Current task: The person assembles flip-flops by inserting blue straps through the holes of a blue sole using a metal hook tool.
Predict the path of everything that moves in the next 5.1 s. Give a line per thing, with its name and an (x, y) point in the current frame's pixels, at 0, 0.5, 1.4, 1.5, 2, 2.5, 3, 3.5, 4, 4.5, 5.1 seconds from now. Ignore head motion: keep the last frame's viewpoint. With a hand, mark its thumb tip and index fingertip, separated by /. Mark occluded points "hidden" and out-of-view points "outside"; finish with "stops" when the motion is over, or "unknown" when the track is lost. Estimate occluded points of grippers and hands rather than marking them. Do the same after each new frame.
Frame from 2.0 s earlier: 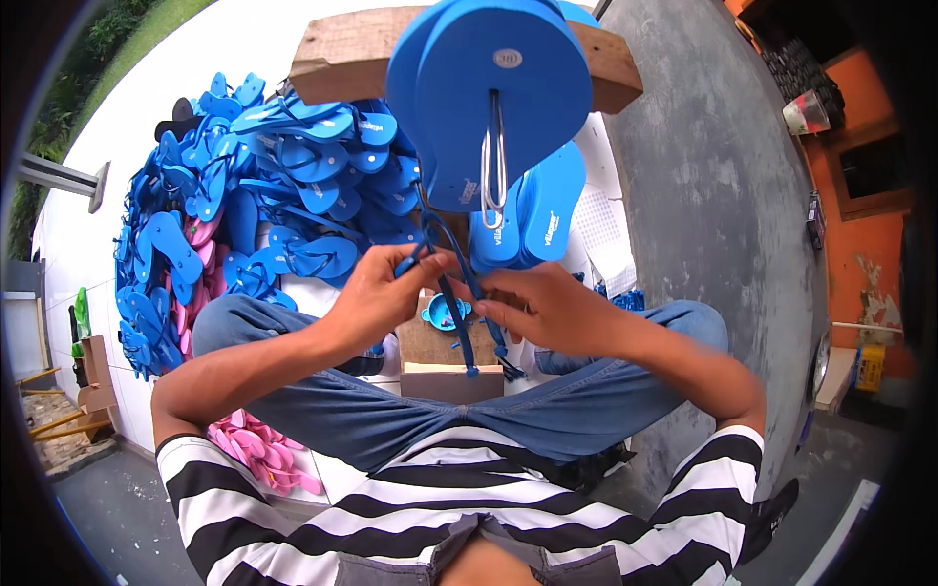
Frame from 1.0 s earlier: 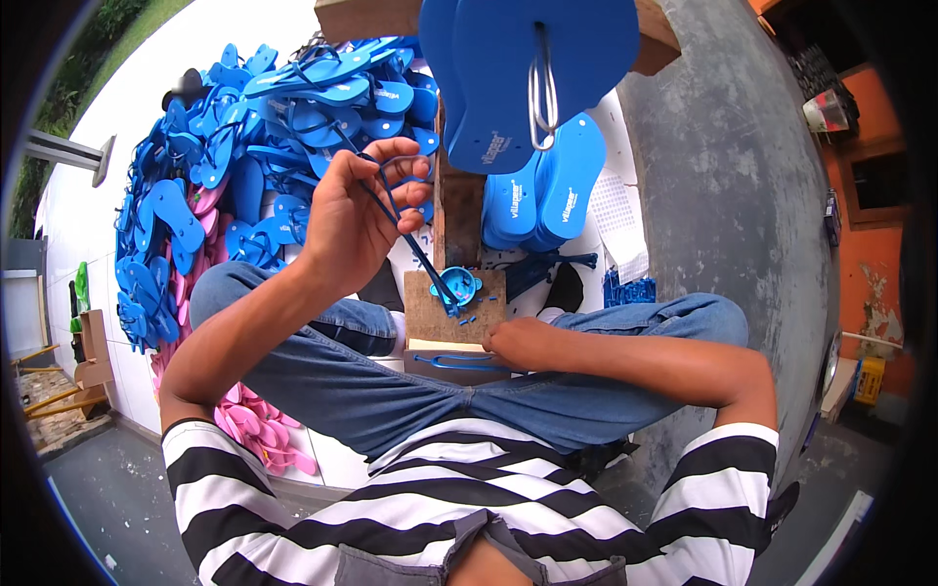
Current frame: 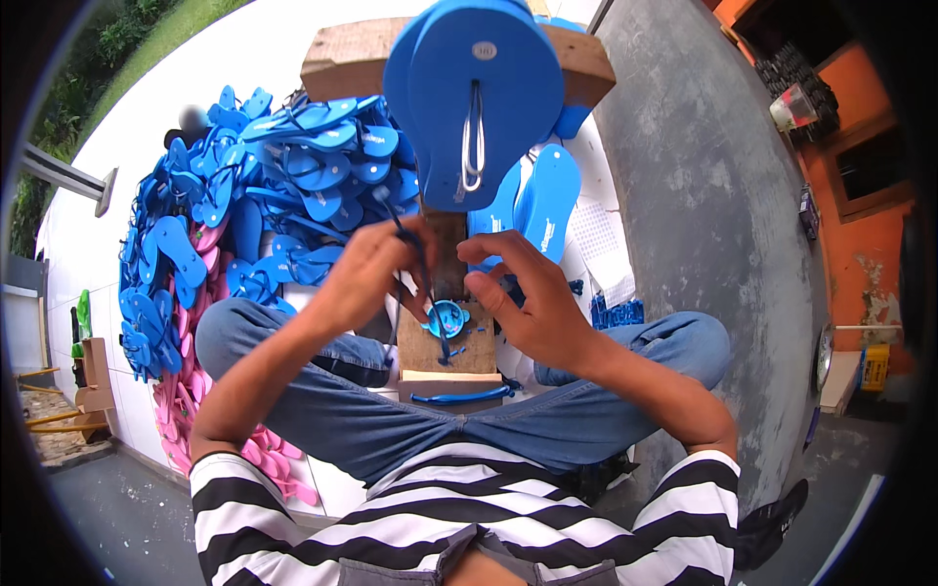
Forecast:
blue flip-flop strap: (416, 272) (427, 256) (497, 215) (525, 208) (535, 197) (498, 221) (480, 272) (469, 306) (453, 354) (487, 309) (495, 270)
blue flip-flop sole: (479, 100) (479, 100) (472, 107) (476, 111) (471, 117) (473, 145) (478, 178) (465, 286) (444, 251) (559, 255) (509, 253)
left hand: (413, 245)/(428, 258) (470, 285)/(480, 279) (450, 82)/(464, 11) (451, 81)/(468, 13) (471, 91)/(467, 37) (432, 95)/(453, 73) (441, 149)/(447, 120) (451, 281)/(444, 247) (421, 265)/(411, 221) (419, 282)/(402, 227) (464, 245)/(445, 190)
right hand: (464, 288)/(460, 254) (438, 270)/(446, 235) (485, 218)/(488, 203) (489, 198)/(490, 183) (495, 189)/(501, 163) (476, 122)/(499, 96) (476, 161)/(491, 131) (473, 310)/(501, 286) (452, 282)/(419, 301) (535, 269)/(552, 223) (477, 257)/(528, 184)

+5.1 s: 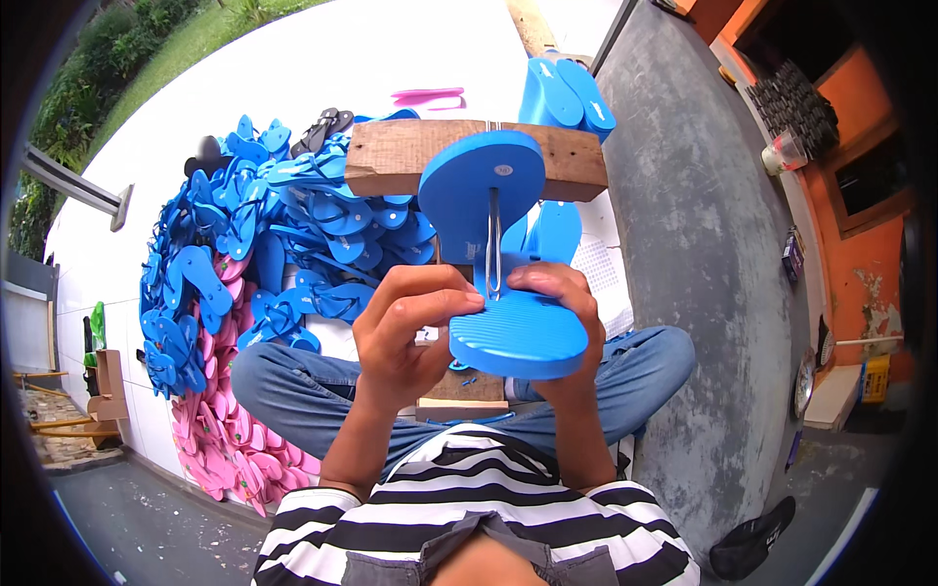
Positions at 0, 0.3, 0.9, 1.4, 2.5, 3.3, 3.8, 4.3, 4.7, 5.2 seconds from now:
blue flip-flop strap: (504, 327) (507, 311) (511, 288) (509, 294) (486, 325) (492, 311) (487, 317) (485, 338) (473, 326) (476, 327)
blue flip-flop sole: (516, 322) (531, 274) (515, 191) (515, 191) (513, 189) (514, 185) (507, 189) (512, 217) (510, 185) (505, 190)
left hand: (482, 323)/(470, 293) (483, 287)/(459, 259) (498, 309)/(490, 293) (422, 316)/(417, 307) (444, 186)/(438, 152) (506, 209)/(489, 166) (509, 203)/(480, 165) (503, 223)/(479, 187) (497, 186)/(477, 149) (495, 192)/(473, 154)
right hand: (491, 328)/(531, 280) (503, 292)/(558, 228) (513, 296)/(535, 275) (561, 325)/(565, 313) (509, 291)/(502, 287) (501, 248)/(507, 258) (499, 249)/(500, 258) (509, 279)/(500, 282) (505, 246)/(498, 257) (503, 248)/(498, 258)

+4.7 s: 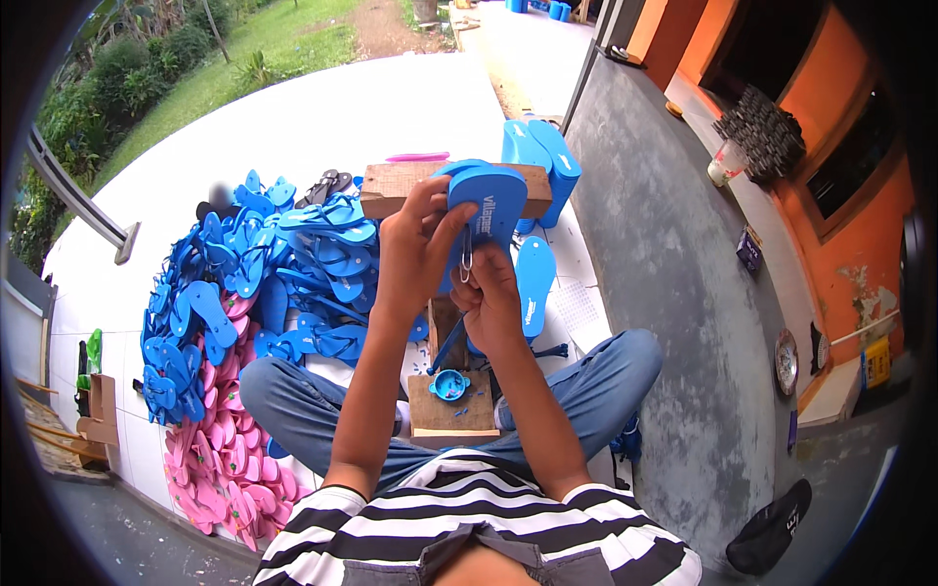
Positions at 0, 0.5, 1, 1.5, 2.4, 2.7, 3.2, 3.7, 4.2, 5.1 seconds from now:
blue flip-flop strap: (456, 325) (458, 325) (449, 327) (448, 403) (455, 447) (429, 419) (462, 401) hidden hidden (444, 301)
blue flip-flop sole: (484, 220) (481, 224) (486, 248) (479, 296) (436, 395) (424, 395) (441, 356) (446, 320) (453, 232) (455, 226)
left hand: (468, 208)/(453, 182) (468, 213)/(451, 187) (482, 224)/(486, 215) (473, 275)/(493, 280) (439, 371)/(431, 361) (428, 379)/(418, 365) (434, 360)/(425, 341) (471, 330)/(430, 306) (475, 243)/(426, 189) (494, 356)/(497, 343)
right hand: (479, 257)/(474, 268) (477, 258)/(474, 268) (503, 256)/(522, 212) (463, 301)/(468, 264) (435, 402)/(445, 398) (429, 409)/(435, 405) (469, 373)/(475, 356) (476, 325)/(490, 305) (479, 273)/(493, 265) (533, 349)/(528, 346)

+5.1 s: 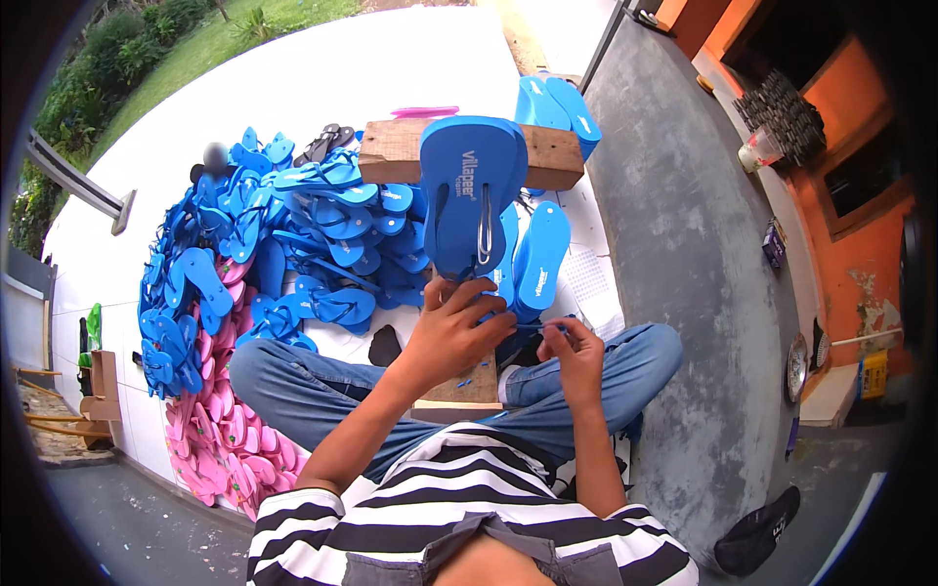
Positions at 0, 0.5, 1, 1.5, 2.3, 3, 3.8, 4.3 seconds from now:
blue flip-flop strap: (451, 272) (459, 270) (474, 258) (463, 269) (472, 256) hidden hidden (407, 406)
blue flip-flop sole: (469, 198) (469, 198) (469, 198) (467, 197) (462, 224) (479, 404) (447, 401) (392, 363)
left hand: (503, 334)/(508, 321) (498, 302)/(498, 293) (479, 297)/(476, 281) (455, 164)/(443, 126) (453, 194)/(446, 170) (472, 361)/(453, 348) (454, 424)/(432, 407) (404, 374)/(369, 350)
right hand: (544, 327)/(539, 323) (482, 273)/(493, 257) (530, 246)/(515, 248) (505, 252)/(487, 253) (498, 244)/(493, 237) (508, 370)/(495, 351) (456, 394)/(461, 366) (410, 381)/(413, 347)

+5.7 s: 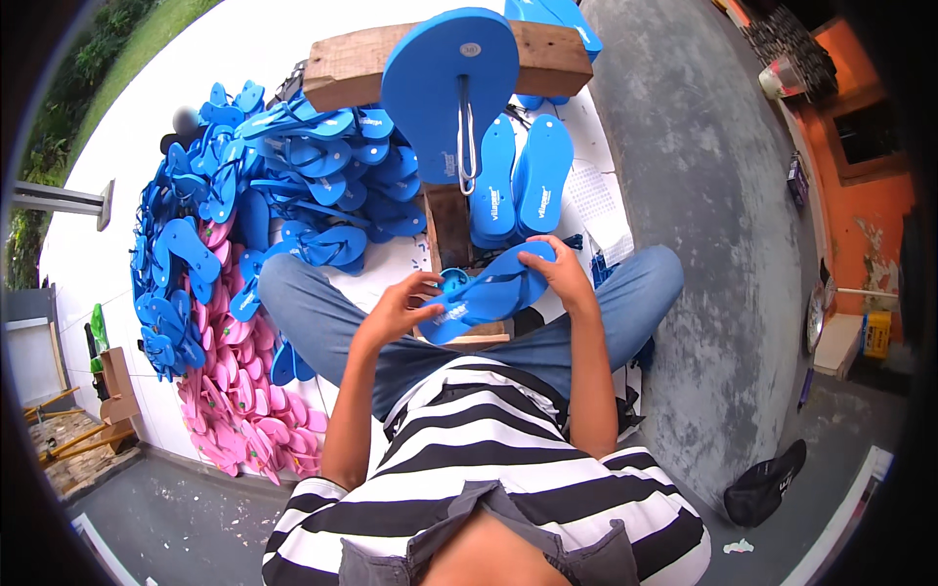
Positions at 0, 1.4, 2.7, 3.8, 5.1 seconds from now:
blue flip-flop strap: hidden (511, 296) (502, 207) (499, 170) hidden
blue flip-flop sole: (448, 92) (448, 92) (448, 92) (453, 96) (461, 145)
left hand: (441, 307)/(439, 280) (480, 326)/(479, 318) (389, 182)/(398, 173) (471, 66)/(448, 27) (470, 110)/(455, 76)
right hand: (522, 255)/(526, 245) (537, 263)/(541, 272) (504, 208)/(501, 195) (486, 169)/(479, 158) (500, 119)/(474, 104)

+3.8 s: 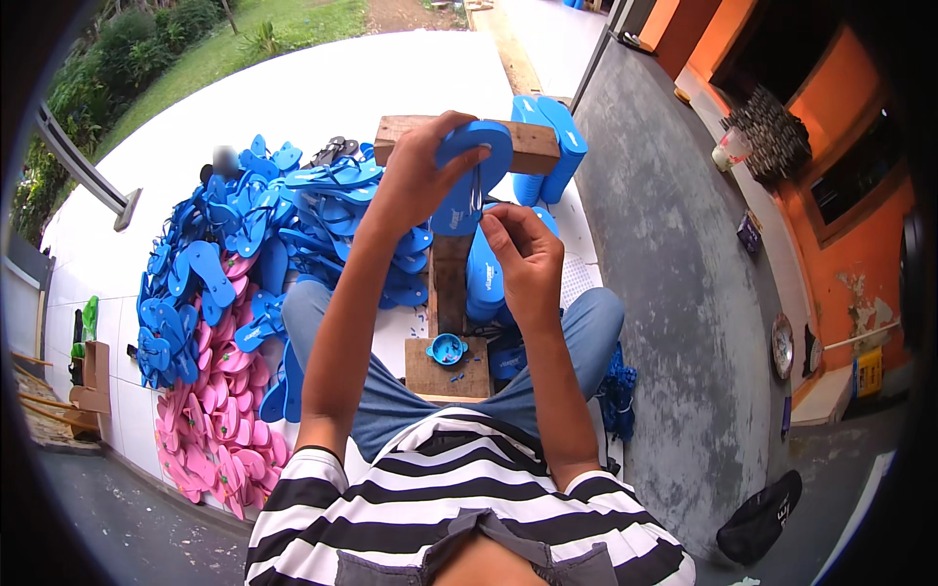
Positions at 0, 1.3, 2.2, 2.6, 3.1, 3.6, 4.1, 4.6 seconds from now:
blue flip-flop strap: (495, 223) hidden (468, 340) (468, 323) (469, 299) (469, 271) (462, 262) (472, 264)
blue flip-flop sole: (467, 174) (470, 207) (453, 275) (507, 266) (487, 270) (501, 214) (491, 173) (491, 173)
left hand: (482, 152)/(470, 124) (480, 177)/(472, 156) (452, 276)/(440, 240) (424, 301)/(414, 265) (460, 259)/(453, 233) (470, 209)/(451, 183) (449, 257)/(440, 248) (416, 302)/(418, 298)
right hand: (486, 221)/(482, 216) (498, 184)/(482, 177) (470, 301)/(439, 321) (532, 269)/(527, 249) (480, 267)/(502, 235) (489, 228)/(525, 184) (487, 243)/(517, 234) (500, 302)/(498, 297)

